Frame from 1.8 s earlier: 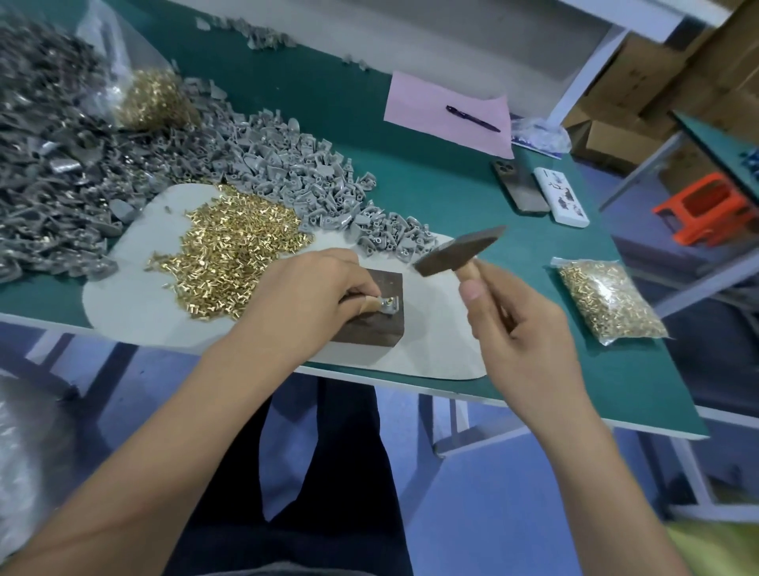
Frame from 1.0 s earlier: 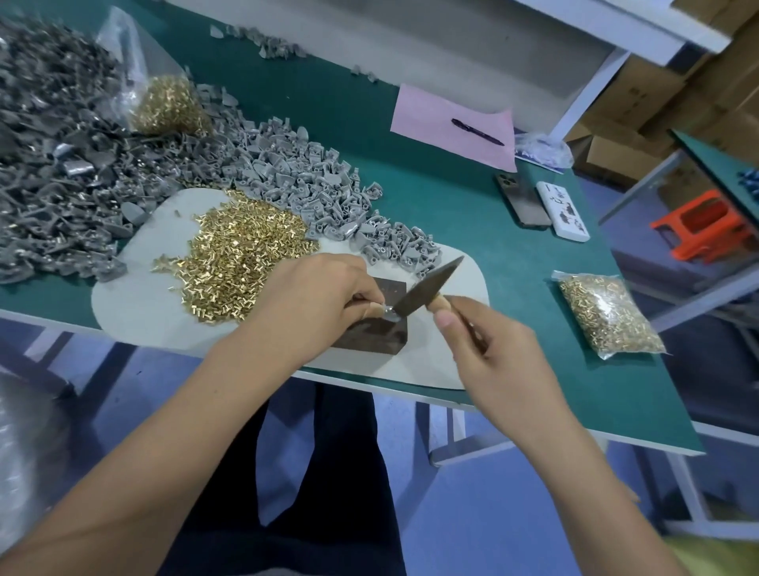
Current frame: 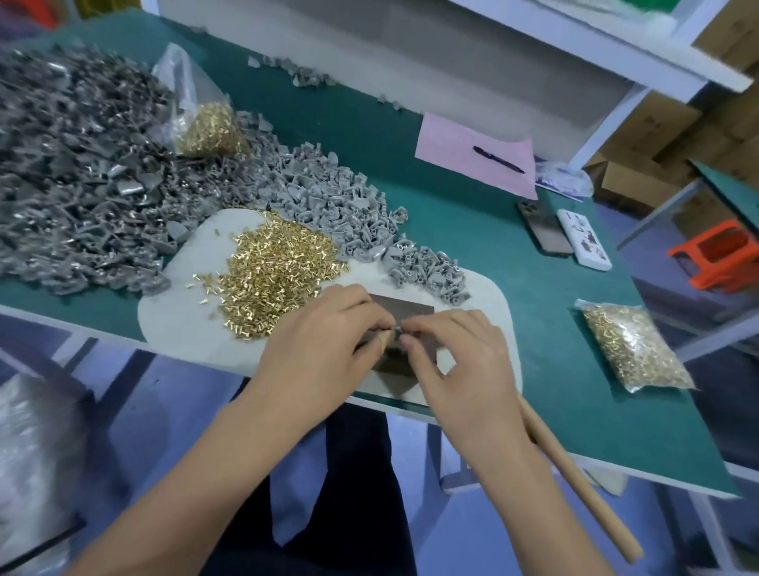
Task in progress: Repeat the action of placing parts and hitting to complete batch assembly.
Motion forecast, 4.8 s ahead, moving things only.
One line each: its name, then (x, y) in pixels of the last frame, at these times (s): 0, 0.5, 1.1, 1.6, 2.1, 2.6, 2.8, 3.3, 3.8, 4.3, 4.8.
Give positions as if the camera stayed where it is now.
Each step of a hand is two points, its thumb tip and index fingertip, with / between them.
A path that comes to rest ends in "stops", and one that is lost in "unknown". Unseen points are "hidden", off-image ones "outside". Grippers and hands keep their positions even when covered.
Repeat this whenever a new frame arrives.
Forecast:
small grey plastic part: (396, 333) (194, 306) (168, 277) hidden hidden hidden hidden hidden hidden hidden hidden
small grey plastic part: hidden hidden hidden hidden hidden hidden hidden (392, 315) (388, 326) (395, 340) (394, 338)
tiny brass rivet: hidden hidden hidden hidden hidden hidden hidden hidden hidden (437, 318) (395, 334)
left hand: (382, 335)/(386, 330) (180, 318)/(174, 314) (155, 280)/(152, 282) (177, 277)/(172, 276) (371, 286)/(371, 288) (403, 270)/(403, 260) (402, 268)/(407, 255) (384, 320)/(383, 321) (380, 320)/(389, 295) (376, 336)/(404, 309) (394, 336)/(395, 327)
right hand: (407, 337)/(404, 325) (231, 290)/(220, 285) (179, 272)/(189, 284) (217, 270)/(220, 275) (427, 285)/(420, 275) (458, 315)/(452, 314) (450, 319)/(444, 315) (445, 319)/(442, 318) (445, 318)/(441, 316) (442, 324)/(440, 314) (401, 337)/(394, 340)

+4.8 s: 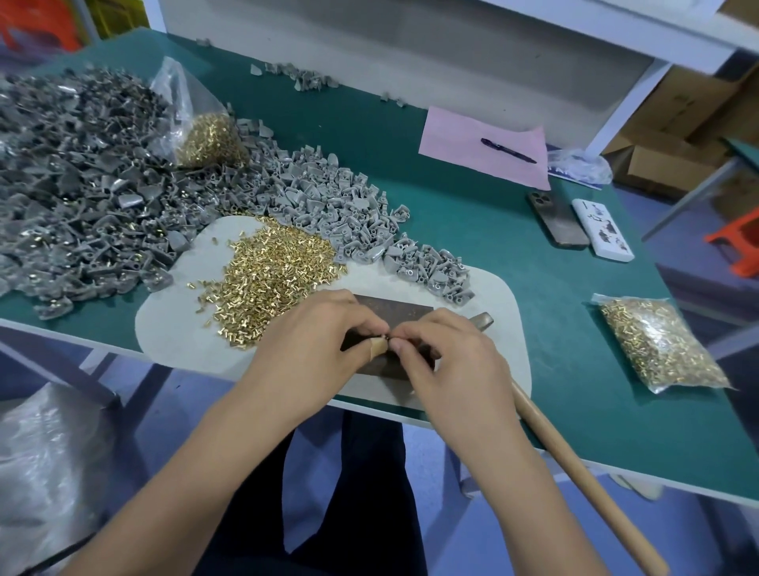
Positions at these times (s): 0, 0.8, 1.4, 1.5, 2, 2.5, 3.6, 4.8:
wooden-handled hammer: (548, 435) (548, 435) (548, 435) (548, 435) (508, 345) (479, 344) (466, 344) (514, 384)
small grey plastic part: (387, 341) (383, 337) (387, 340) (390, 340) (396, 327) (397, 329) (396, 328) (350, 341)
left hand: (387, 339)/(388, 330) (384, 337)/(387, 327) (384, 338)/(387, 330) (383, 337)/(385, 331) (387, 326)/(383, 326) (388, 322)/(385, 317) (385, 321)/(386, 313) (339, 347)/(342, 340)
right hand: (395, 340)/(387, 344) (393, 322)/(388, 330) (394, 334)/(387, 331) (404, 332)/(393, 326) (512, 351)/(509, 351) (462, 317)/(453, 296) (452, 330)/(446, 299) (366, 337)/(363, 321)

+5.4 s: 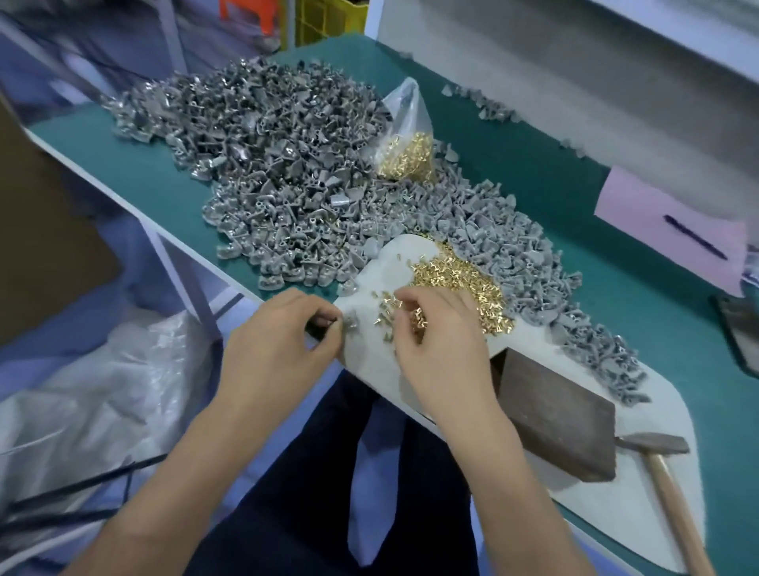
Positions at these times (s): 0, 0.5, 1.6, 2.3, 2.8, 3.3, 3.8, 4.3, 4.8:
small grey plastic part: (346, 322) (352, 285) hidden hidden hidden hidden hidden hidden hidden
small grey plastic part: hidden hidden hidden hidden hidden (568, 411) (568, 407) (553, 409) (556, 422)
tiny brass rivet: hidden hidden hidden hidden hidden hidden (633, 408) (569, 405) (555, 415)
left hand: (334, 327)/(339, 324) (340, 285)/(337, 287) (419, 311)/(425, 307) (631, 389)/(631, 386) (660, 397)/(663, 391) (581, 396)/(579, 413) (576, 420)/(565, 397) (545, 404)/(546, 399) (552, 416)/(554, 416)
right hand: (403, 309)/(398, 293) (380, 285)/(381, 290) (476, 310)/(470, 299) (692, 431)/(694, 429) (718, 446)/(725, 447) (665, 427)/(667, 416) (642, 419)/(639, 413) (577, 409)/(577, 407) (564, 416)/(556, 414)

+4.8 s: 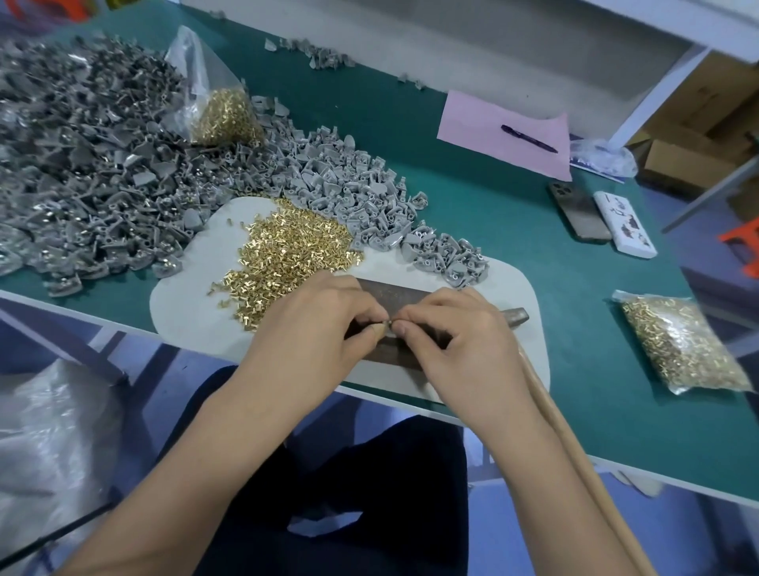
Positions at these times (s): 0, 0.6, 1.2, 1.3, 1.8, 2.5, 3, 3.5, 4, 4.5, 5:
wooden-handled hammer: (562, 432) (562, 432) (562, 432) (562, 432) (511, 339) (470, 358) (474, 355) (538, 360) (570, 451) stops
small grey plastic part: (390, 328) (390, 329) (396, 329) (398, 330) (399, 330) (393, 334) (394, 331) (398, 329) (352, 313) (170, 296) (170, 269)
left hand: (384, 323)/(388, 322) (390, 325)/(385, 321) (390, 325)/(384, 322) (388, 324)/(385, 321) (391, 318)/(384, 317) (394, 315)/(389, 306) (393, 316)/(390, 311) (393, 316)/(390, 311) (338, 312)/(343, 312) (155, 299)/(145, 303) (158, 274)/(149, 279)
right hand: (399, 321)/(390, 321) (396, 320)/(391, 322) (422, 310)/(424, 308) (484, 311)/(487, 315) (509, 313)/(483, 332) (452, 334)/(445, 311) (457, 333)/(446, 309) (524, 343)/(522, 316) (366, 316)/(363, 305) (215, 271)/(214, 265) (198, 283)/(212, 293)

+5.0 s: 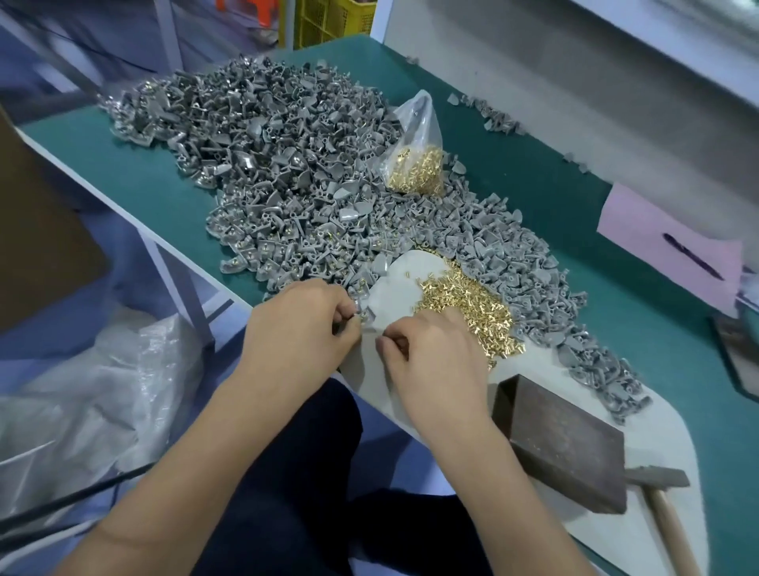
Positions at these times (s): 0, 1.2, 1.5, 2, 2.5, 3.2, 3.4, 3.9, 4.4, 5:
tiny brass rivet: hidden hidden hidden hidden (626, 447) (574, 438) (570, 436) (569, 437) hidden hidden
left hand: (354, 315)/(346, 317) (664, 417)/(640, 398) (639, 413)/(636, 406) (586, 418)/(585, 428) (563, 438)/(571, 432) (565, 436)/(572, 431) (572, 440)/(572, 429) (579, 442)/(571, 429) (563, 433)/(566, 425) (571, 436)/(565, 428)
right hand: (382, 333)/(388, 344) (684, 482)/(694, 475) (677, 483)/(686, 476) (652, 472)/(659, 461) (629, 455)/(634, 447) (585, 435)/(570, 432) (579, 434)/(569, 432) (578, 441)/(568, 436) (586, 431)/(570, 431) (648, 461)/(635, 447)

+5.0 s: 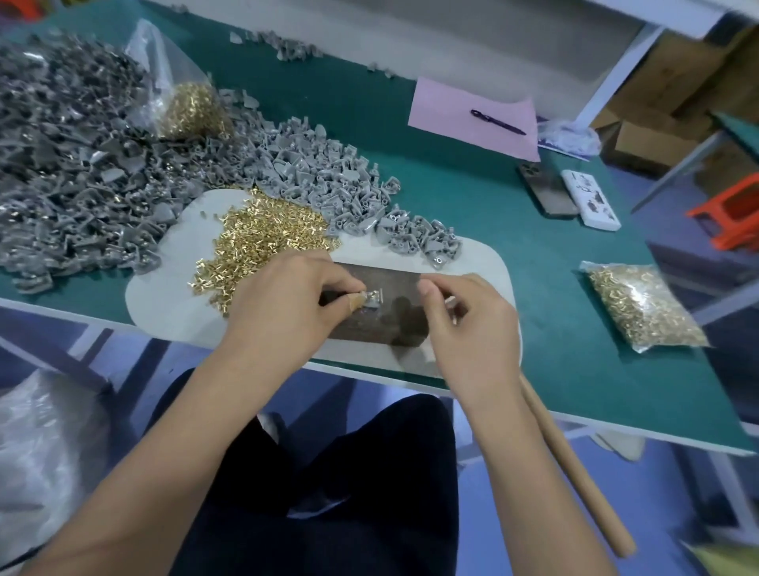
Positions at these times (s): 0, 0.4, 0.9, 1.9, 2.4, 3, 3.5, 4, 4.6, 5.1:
wooden-handled hammer: (541, 416) (501, 320) (456, 303) (459, 300) (456, 321) (485, 349) stops
small grey plastic part: (372, 298) (370, 298) (371, 299) (372, 298) (372, 298) (355, 295) (157, 294) (148, 263) hidden hidden
left hand: (364, 291)/(361, 287) (361, 290)/(356, 287) (361, 290)/(358, 285) (362, 285)/(357, 283) (364, 287)/(357, 282) (340, 300)/(343, 293) (139, 298)/(145, 295) (141, 272)/(134, 268) (312, 262)/(316, 261) (443, 253)/(440, 251)
right hand: (428, 283)/(420, 278) (498, 310)/(502, 321) (434, 274)/(427, 273) (449, 274)/(438, 253) (436, 289)/(441, 254) (388, 292)/(384, 272) (209, 278)/(202, 272) (176, 244)/(199, 259) (398, 240)/(391, 231) (480, 283)/(479, 284)

